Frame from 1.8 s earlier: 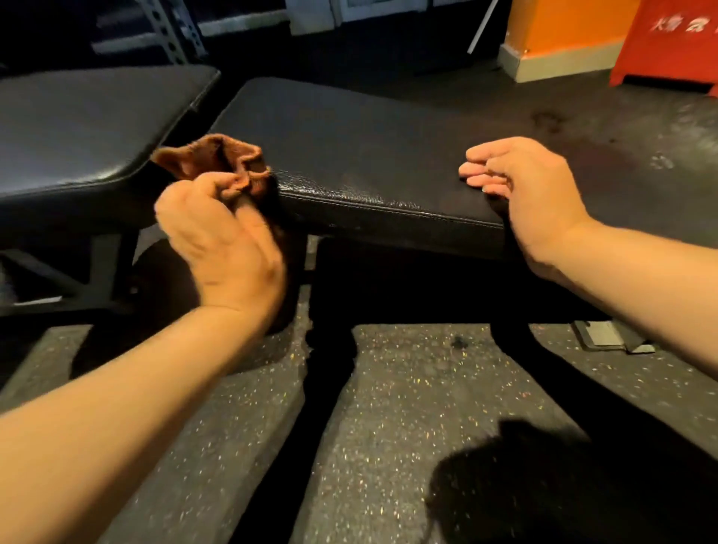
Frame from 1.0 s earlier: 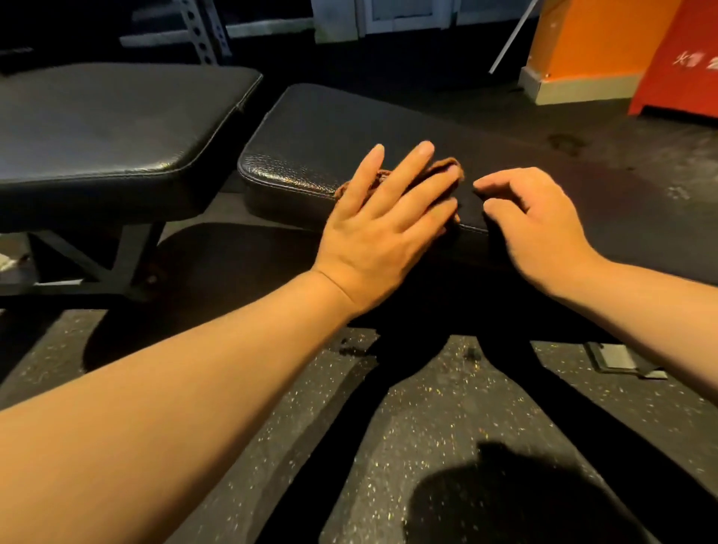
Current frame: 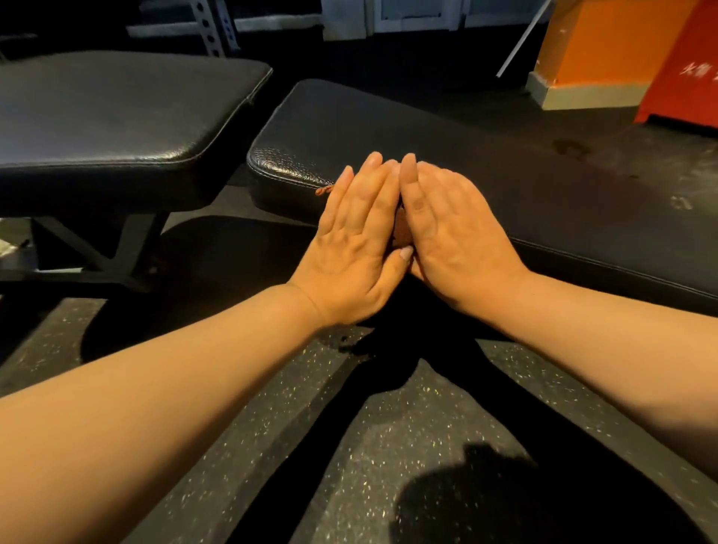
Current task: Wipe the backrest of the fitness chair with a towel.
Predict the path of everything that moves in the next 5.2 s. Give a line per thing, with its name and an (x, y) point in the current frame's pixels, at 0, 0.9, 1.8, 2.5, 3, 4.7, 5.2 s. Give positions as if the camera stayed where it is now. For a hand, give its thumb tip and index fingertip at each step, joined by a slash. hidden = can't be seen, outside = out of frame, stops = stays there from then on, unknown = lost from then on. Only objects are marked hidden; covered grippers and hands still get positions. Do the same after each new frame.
reddish-brown towel: (399, 219) (374, 199) (408, 183) (427, 197) (395, 187) hidden (603, 272)
left hand: (404, 237)/(388, 166) (330, 186)/(322, 143) (335, 184)/(327, 149) (336, 173)/(332, 155) (341, 150)/(341, 147) unknown
right hand: (408, 227)/(410, 165) (355, 209)/(347, 162) (384, 169)/(383, 126) (367, 197)/(356, 159) (362, 201)/(369, 162) unknown

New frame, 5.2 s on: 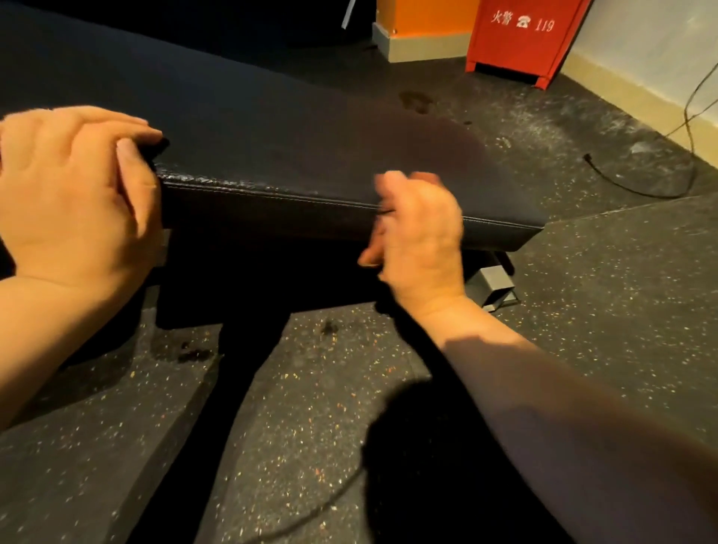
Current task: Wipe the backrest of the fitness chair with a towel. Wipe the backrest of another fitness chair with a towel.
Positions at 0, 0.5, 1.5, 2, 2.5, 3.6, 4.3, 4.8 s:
reddish-brown towel: (398, 219) (24, 142) outside hidden hidden hidden hidden hidden
left hand: (118, 139)/(141, 132) outside outside unknown
right hand: (396, 216)/(379, 192) outside outside unknown

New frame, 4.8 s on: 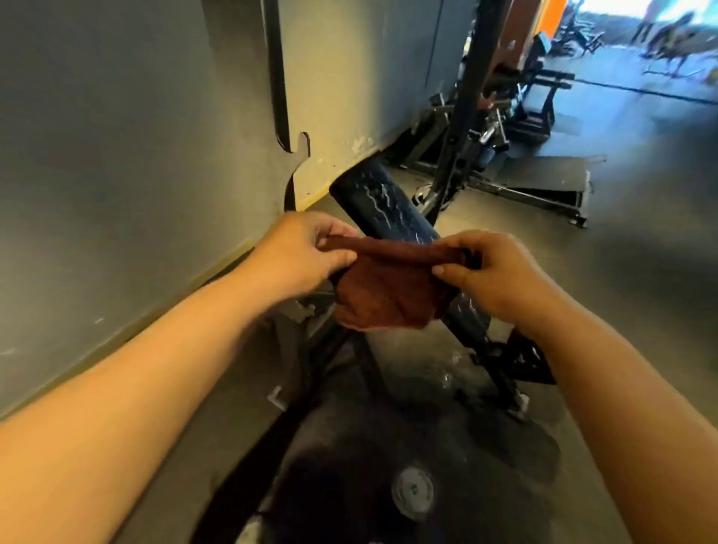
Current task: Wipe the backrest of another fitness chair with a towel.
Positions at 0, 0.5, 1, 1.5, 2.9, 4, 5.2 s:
reddish-brown towel: (390, 283) (419, 340) (440, 270) (489, 200) (428, 176) (385, 185) (384, 195)
left hand: (354, 256)/(364, 238) (386, 277)/(389, 276) (406, 218)/(412, 232) (466, 176)/(457, 178) (395, 189)/(391, 187) (363, 187)/(363, 181) (363, 191)/(366, 182)
right hand: (437, 269)/(426, 252) (470, 316)/(465, 321) (481, 239)/(463, 248) (518, 180)/(504, 185) (428, 168)/(432, 163) (376, 189)/(376, 176) (373, 199)/(369, 186)

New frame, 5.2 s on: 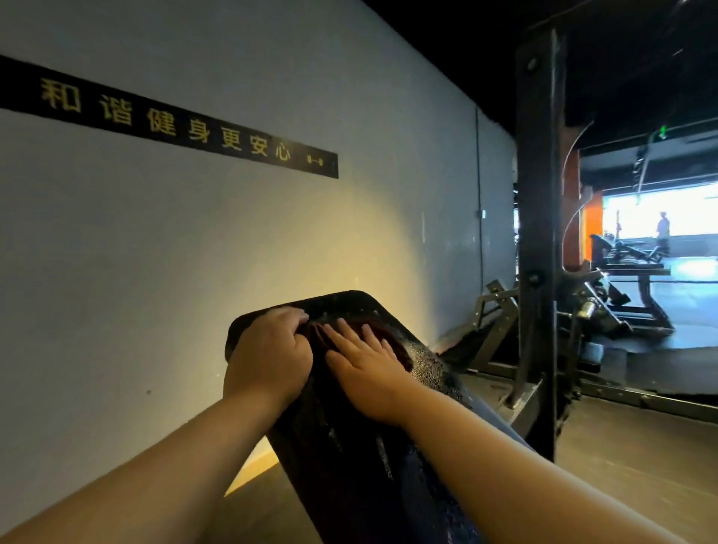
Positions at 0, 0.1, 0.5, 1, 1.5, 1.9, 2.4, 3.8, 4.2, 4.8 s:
reddish-brown towel: (365, 342) (358, 346) (348, 331) (350, 329) (354, 341) (354, 343) (346, 339) (362, 320) (351, 320) (370, 315)
left hand: (297, 329)/(311, 310) (294, 326)/(309, 309) (293, 321)/(306, 305) (294, 313)/(304, 296) (292, 318)/(304, 301) (293, 326)/(302, 309) stops
right hand: (328, 353)/(323, 321) (319, 360)/(311, 325) (311, 345)/(303, 314) (313, 351)/(301, 318) (320, 362)/(305, 332) (320, 360)/(307, 327) (319, 360)/(308, 325) (350, 331)/(339, 304) (338, 333)/(324, 306) (356, 314)/(351, 292)

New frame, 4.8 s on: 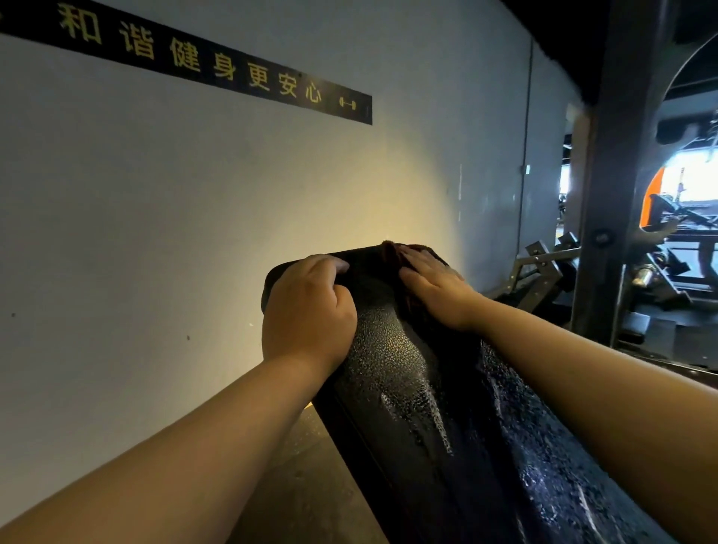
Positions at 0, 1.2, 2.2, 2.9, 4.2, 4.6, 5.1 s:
reddish-brown towel: (417, 271) (395, 289) (398, 298) (379, 283) (390, 299) (384, 305) (386, 309)
left hand: (333, 279)/(347, 262) (331, 280)/(347, 264) (328, 277)/(336, 248) (331, 276)/(341, 251) stops
right hand: (402, 269)/(395, 246) (382, 308)/(367, 269) (388, 294)/(373, 263) (358, 282)/(345, 254) (366, 302)/(355, 266) (356, 309)/(345, 271) (356, 313)/(347, 275)

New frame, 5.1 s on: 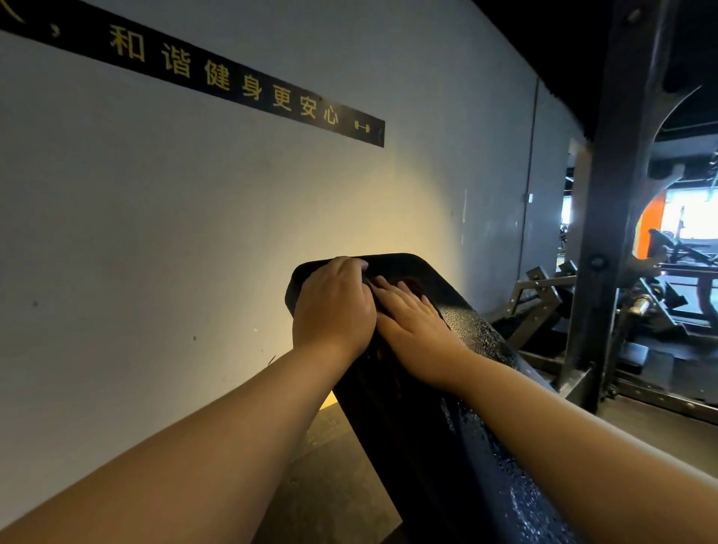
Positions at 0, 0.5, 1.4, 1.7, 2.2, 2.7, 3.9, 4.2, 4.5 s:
reddish-brown towel: (398, 308) (387, 298) (378, 293) (374, 284) (354, 288) (355, 293) (388, 329) (377, 308) (400, 333)
left hand: (360, 273)/(363, 257) (352, 268)/(358, 253) (361, 270)/(364, 259) (347, 282)/(356, 263) (348, 285)/(345, 262) (356, 270)/(357, 266) (424, 346)/(424, 318) (381, 316)/(390, 292) (415, 352)/(427, 331)
right hand: (372, 309)/(364, 276) (366, 301)/(352, 269) (354, 299)/(339, 280) (350, 292)/(345, 265) (326, 312)/(333, 278) (396, 373)/(378, 329) (436, 386)/(434, 330) (440, 395)/(436, 331) (448, 395)/(446, 328)

